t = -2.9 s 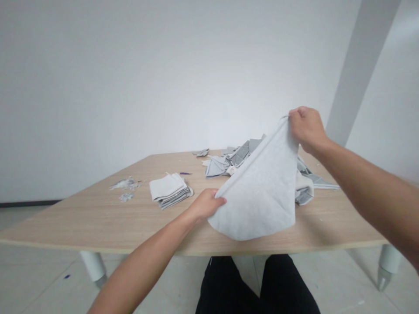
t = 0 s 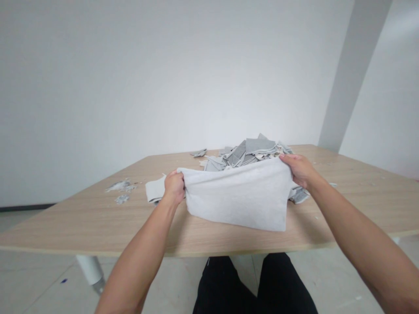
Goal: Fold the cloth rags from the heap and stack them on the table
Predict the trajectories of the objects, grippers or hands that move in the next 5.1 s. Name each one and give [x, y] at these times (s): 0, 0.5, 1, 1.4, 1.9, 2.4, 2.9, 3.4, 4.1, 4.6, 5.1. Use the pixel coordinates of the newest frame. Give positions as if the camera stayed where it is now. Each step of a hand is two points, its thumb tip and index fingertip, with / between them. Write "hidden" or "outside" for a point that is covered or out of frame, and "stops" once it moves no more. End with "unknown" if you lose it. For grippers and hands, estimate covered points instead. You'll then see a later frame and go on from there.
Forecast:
light grey cloth rag: [237, 195] [235, 194] [243, 213] [244, 213] [247, 218] [247, 214] [251, 222] [260, 234] [238, 204] [242, 201] [234, 180]
left hand: [188, 176]/[188, 173] [189, 172]/[188, 173] [234, 182]/[234, 188] [229, 178]/[231, 181] [242, 192]/[248, 181] [235, 188]/[233, 177] [234, 199]/[233, 191] [236, 220]/[236, 221] [221, 180]/[213, 189] [219, 197]/[215, 199] [213, 155]/[210, 159]
right hand: [277, 158]/[278, 163] [276, 160]/[276, 166] [239, 177]/[246, 188] [243, 173]/[248, 184] [237, 180]/[235, 184] [243, 178]/[240, 185] [248, 175]/[247, 183] [246, 180]/[243, 187] [260, 172]/[254, 173] [261, 169]/[254, 170] [251, 143]/[243, 144]

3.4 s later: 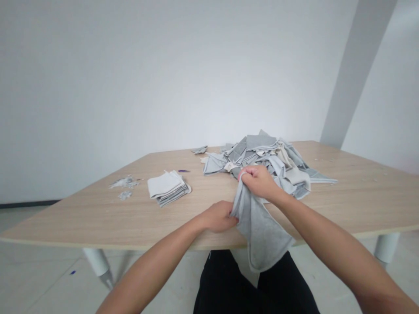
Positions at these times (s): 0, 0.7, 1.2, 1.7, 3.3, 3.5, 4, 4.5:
light grey cloth rag: [259, 229] [237, 199] [242, 196] [234, 175] [222, 182] [226, 226] [230, 232] [226, 233]
left hand: [236, 215]/[235, 215] [221, 175]/[213, 184] [219, 192]/[214, 194] [212, 151]/[210, 155] [200, 188]/[201, 187] [199, 254]/[200, 251] [197, 267]/[199, 263] [194, 248]/[193, 249]
right hand: [246, 176]/[242, 183] [259, 168]/[254, 169] [261, 165]/[254, 165] [251, 139]/[243, 140] [249, 179]/[241, 180] [253, 255]/[247, 260] [264, 264]/[254, 265] [258, 259]/[251, 263]

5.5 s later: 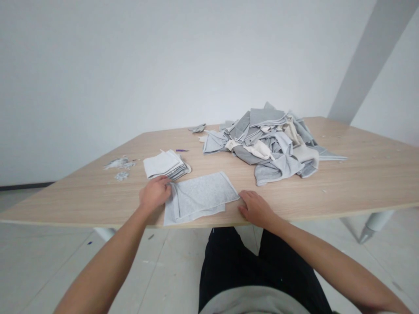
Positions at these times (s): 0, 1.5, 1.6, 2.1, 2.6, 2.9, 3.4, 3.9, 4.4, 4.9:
light grey cloth rag: [200, 196] [196, 198] [196, 198] [196, 199] [196, 199] [197, 198] [208, 194] [216, 193] [213, 201] [213, 197]
left hand: [168, 186]/[171, 183] [229, 198]/[229, 192] [230, 199]/[230, 194] [229, 198]/[227, 197] [230, 201]/[229, 200] [228, 205]/[229, 201] [209, 212]/[211, 210] [192, 213]/[193, 212] [190, 232]/[198, 225] [194, 221]/[199, 215]
right hand: [241, 207]/[239, 197] [233, 194]/[231, 195] [232, 193]/[231, 195] [234, 204]/[229, 193] [235, 201]/[231, 197] [240, 202]/[237, 199] [244, 200]/[241, 197] [252, 196]/[247, 194] [252, 199]/[248, 199] [252, 196]/[249, 195]

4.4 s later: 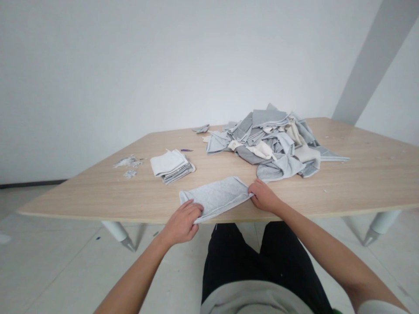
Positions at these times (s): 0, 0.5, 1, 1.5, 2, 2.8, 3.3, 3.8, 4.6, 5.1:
light grey cloth rag: [216, 197] [216, 194] [227, 180] [226, 178] [226, 177] [223, 165] [214, 171] [215, 182] [219, 181] [237, 171]
left hand: [194, 226]/[202, 220] [198, 216]/[203, 211] [213, 182]/[216, 178] [211, 179]/[214, 177] [206, 178]/[205, 178] [194, 168]/[191, 168] [187, 155]/[183, 158] [189, 182]/[185, 187] [193, 184]/[189, 181] [247, 188]/[250, 178]
right hand: [253, 196]/[249, 196] [253, 194]/[251, 193] [245, 181]/[244, 180] [246, 179]/[243, 179] [249, 176]/[248, 175] [254, 160]/[256, 159] [248, 148]/[249, 148] [229, 181]/[230, 175] [232, 198]/[236, 190] [256, 181]/[250, 180]

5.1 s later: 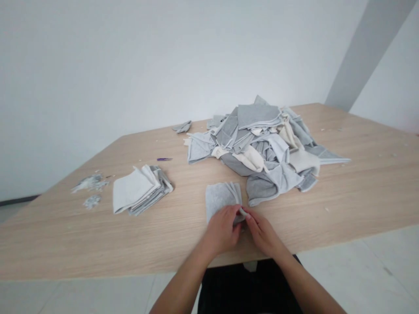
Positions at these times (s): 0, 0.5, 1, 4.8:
light grey cloth rag: [222, 200] [226, 208] [222, 215] [125, 188]
left hand: [236, 225]/[239, 208] [220, 211]/[209, 207] [216, 213]/[216, 210] [225, 142]/[221, 144]
right hand: [247, 216]/[239, 210] [245, 218]/[244, 214] [228, 244]/[227, 247] unknown

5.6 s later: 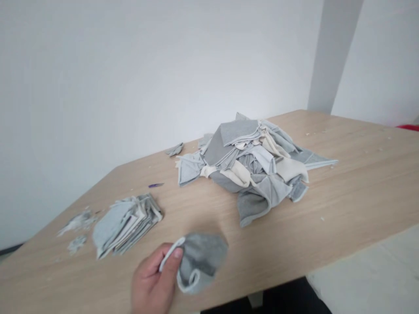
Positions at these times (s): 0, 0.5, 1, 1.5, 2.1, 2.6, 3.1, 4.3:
darker grey cloth rag: [198, 260] outside outside outside [228, 283] [227, 273] [224, 269] hidden
left hand: [181, 247]/[183, 260] [179, 278]/[187, 303] unknown

